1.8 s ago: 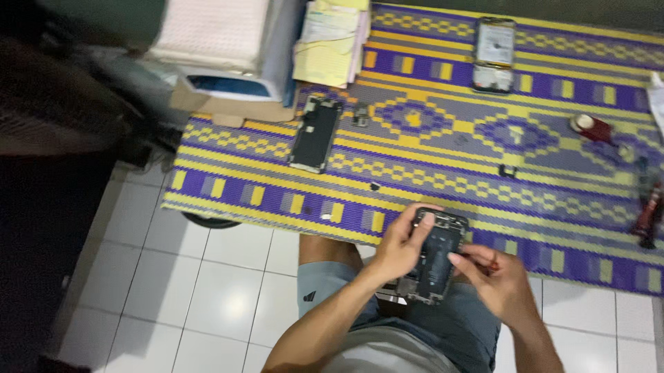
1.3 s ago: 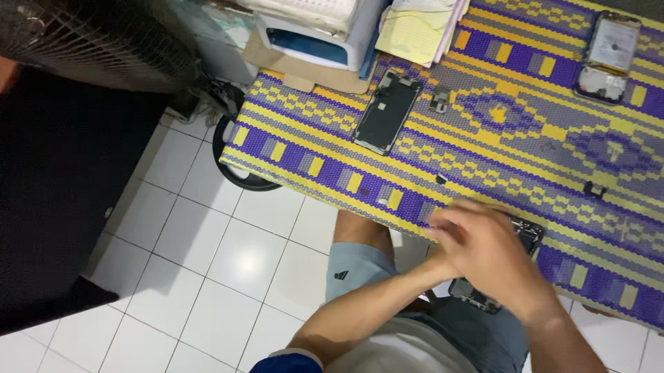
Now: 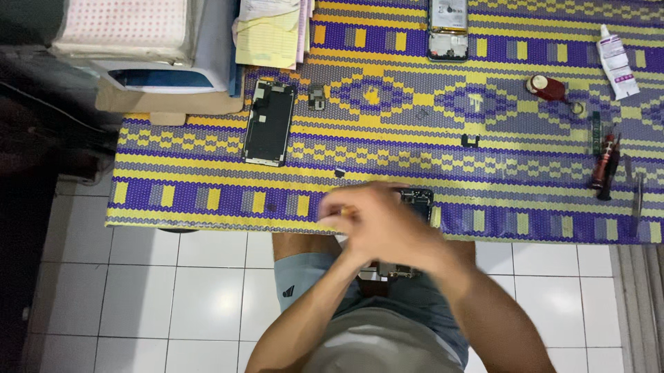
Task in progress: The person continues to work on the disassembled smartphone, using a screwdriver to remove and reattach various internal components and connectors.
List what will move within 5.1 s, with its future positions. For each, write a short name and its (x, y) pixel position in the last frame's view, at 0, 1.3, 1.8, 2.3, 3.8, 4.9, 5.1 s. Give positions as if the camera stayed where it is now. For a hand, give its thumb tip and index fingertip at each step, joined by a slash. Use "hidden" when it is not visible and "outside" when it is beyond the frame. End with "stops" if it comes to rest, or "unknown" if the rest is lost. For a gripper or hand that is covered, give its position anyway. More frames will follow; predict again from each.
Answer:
small red screwdriver: (344, 211) (456, 212) (455, 210) (446, 213) (452, 216) (469, 209) (468, 210)
left hand: (394, 201)/(403, 196) (398, 197)/(411, 186) (399, 199)/(412, 188) (401, 198)/(414, 186) (409, 203)/(412, 192) stops
right hand: (326, 232)/(314, 208) (421, 208)/(419, 198) (426, 204)/(422, 195) (424, 205)/(417, 200) (425, 202)/(419, 198) (434, 200)/(431, 191) (428, 203)/(428, 193)

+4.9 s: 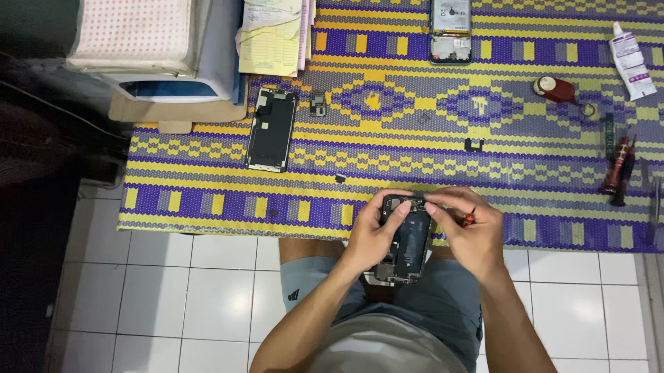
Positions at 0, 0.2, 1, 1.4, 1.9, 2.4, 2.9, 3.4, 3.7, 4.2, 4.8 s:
opened smartphone chassis: (404, 238) (403, 239) (405, 240) (402, 241) (402, 243) (402, 243) (402, 242) (405, 247) (405, 250) stops
small red screwdriver: (469, 218) (468, 218) (460, 210) (471, 208) (450, 214) (447, 209) (444, 207) (478, 194) (459, 194) (448, 198) (451, 195)
left hand: (408, 211)/(412, 199) (409, 212)/(413, 200) (397, 206)/(417, 202) (409, 215)/(417, 202) (410, 216)/(418, 198) (410, 218)/(415, 189) (403, 215)/(410, 185) (409, 219)/(417, 187) stops
right hand: (433, 208)/(431, 198) (427, 210)/(427, 201) (422, 214)/(422, 204) (436, 215)/(432, 205) (430, 213)/(413, 208) (421, 216)/(415, 208) (417, 214)/(417, 208) (445, 208)/(438, 198) (427, 208)/(418, 207) (423, 210)/(415, 211) (423, 209)/(413, 209)

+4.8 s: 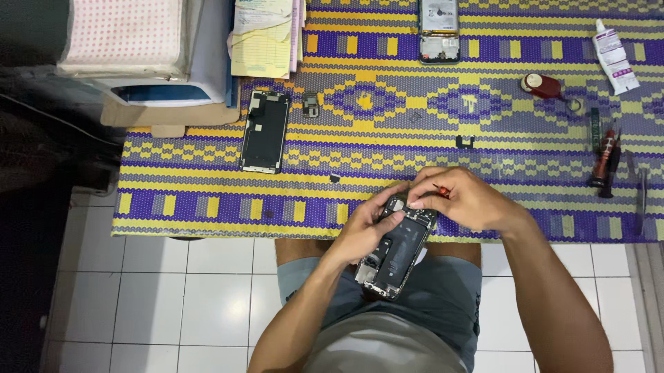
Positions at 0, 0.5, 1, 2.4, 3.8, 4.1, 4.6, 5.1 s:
small red screwdriver: (442, 191) (443, 198) (446, 201) (462, 206) (445, 205) (444, 208) (471, 206) (468, 215)
right hand: (415, 206)/(405, 205) (417, 207)/(403, 208) (420, 212)/(406, 204) (421, 215)/(424, 203) (430, 209)/(415, 218) (428, 214)/(416, 223) (439, 214)/(429, 203) (430, 222)/(428, 211)

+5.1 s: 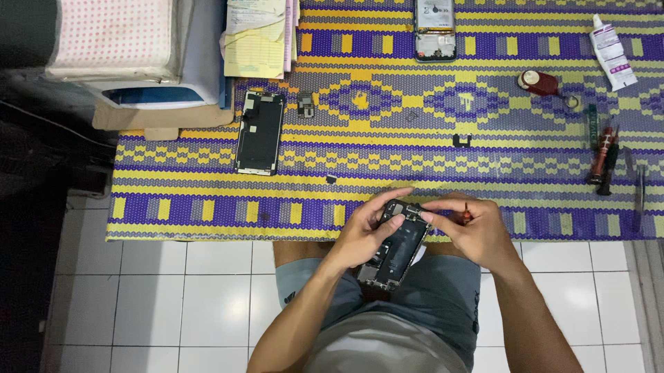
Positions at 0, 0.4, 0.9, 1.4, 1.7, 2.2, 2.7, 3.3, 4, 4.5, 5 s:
left hand: (403, 218)/(411, 188) (404, 221)/(413, 194) (407, 222)/(415, 198) (409, 226)/(405, 206) (408, 223)/(401, 206) (407, 221)/(399, 204) (409, 223)/(400, 205) (402, 220)/(398, 211) (405, 223)/(400, 215) (404, 223)/(400, 210) (403, 223)/(401, 205)

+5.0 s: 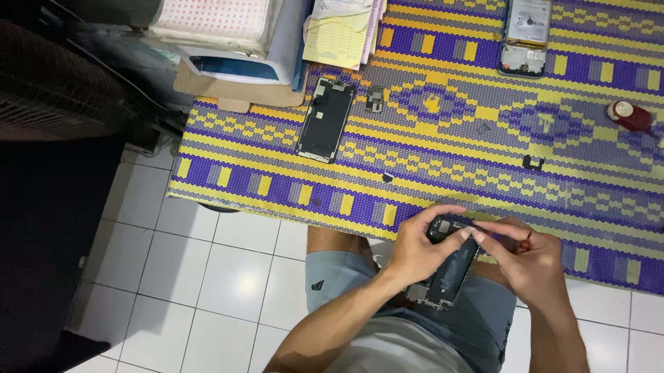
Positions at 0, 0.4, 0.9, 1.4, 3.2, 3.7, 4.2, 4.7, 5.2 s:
opened smartphone chassis: (443, 261) (444, 262) (444, 261) (446, 263) (455, 261) (457, 260) (457, 260) (446, 252) (440, 246)
small red screwdriver: (525, 243) (524, 244) (523, 243) (522, 243) hidden hidden hidden (531, 252) (513, 235)
left hand: (466, 235)/(465, 216) (467, 234)/(465, 215) (466, 234)/(465, 212) (468, 233)/(467, 212) (477, 238)/(469, 211) (479, 237)/(471, 209) (478, 237)/(473, 210) (466, 227)/(462, 199) (467, 222)/(463, 192)

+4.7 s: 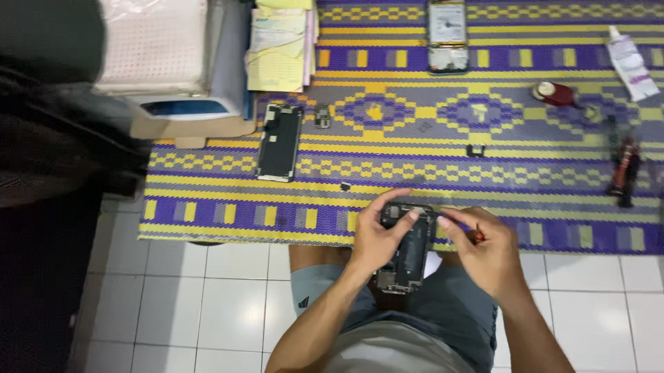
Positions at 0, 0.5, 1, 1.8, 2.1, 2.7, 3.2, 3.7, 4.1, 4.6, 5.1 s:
small red screwdriver: (478, 234) (466, 221) (468, 216) (467, 215) (468, 216) (462, 216) (464, 218) (466, 214) (468, 214) (469, 212) (474, 212)
left hand: (420, 220)/(411, 196) (415, 216)/(407, 189) (411, 211)/(406, 184) (411, 211)/(402, 185) (412, 211)/(403, 183) (411, 214)/(405, 188) (417, 218)/(408, 190) (408, 213)/(406, 191) (407, 213)/(404, 191) (400, 215)/(401, 189) (408, 213)/(407, 216)
right hand: (442, 227)/(444, 218) (428, 218)/(434, 215) (429, 219)/(434, 213) (438, 219)/(431, 207) (437, 225)/(435, 209) (425, 219)/(428, 211) (429, 221)/(431, 212) (426, 216)/(427, 209) (428, 217)/(431, 210) (430, 219)/(434, 209) (434, 214)/(439, 207)

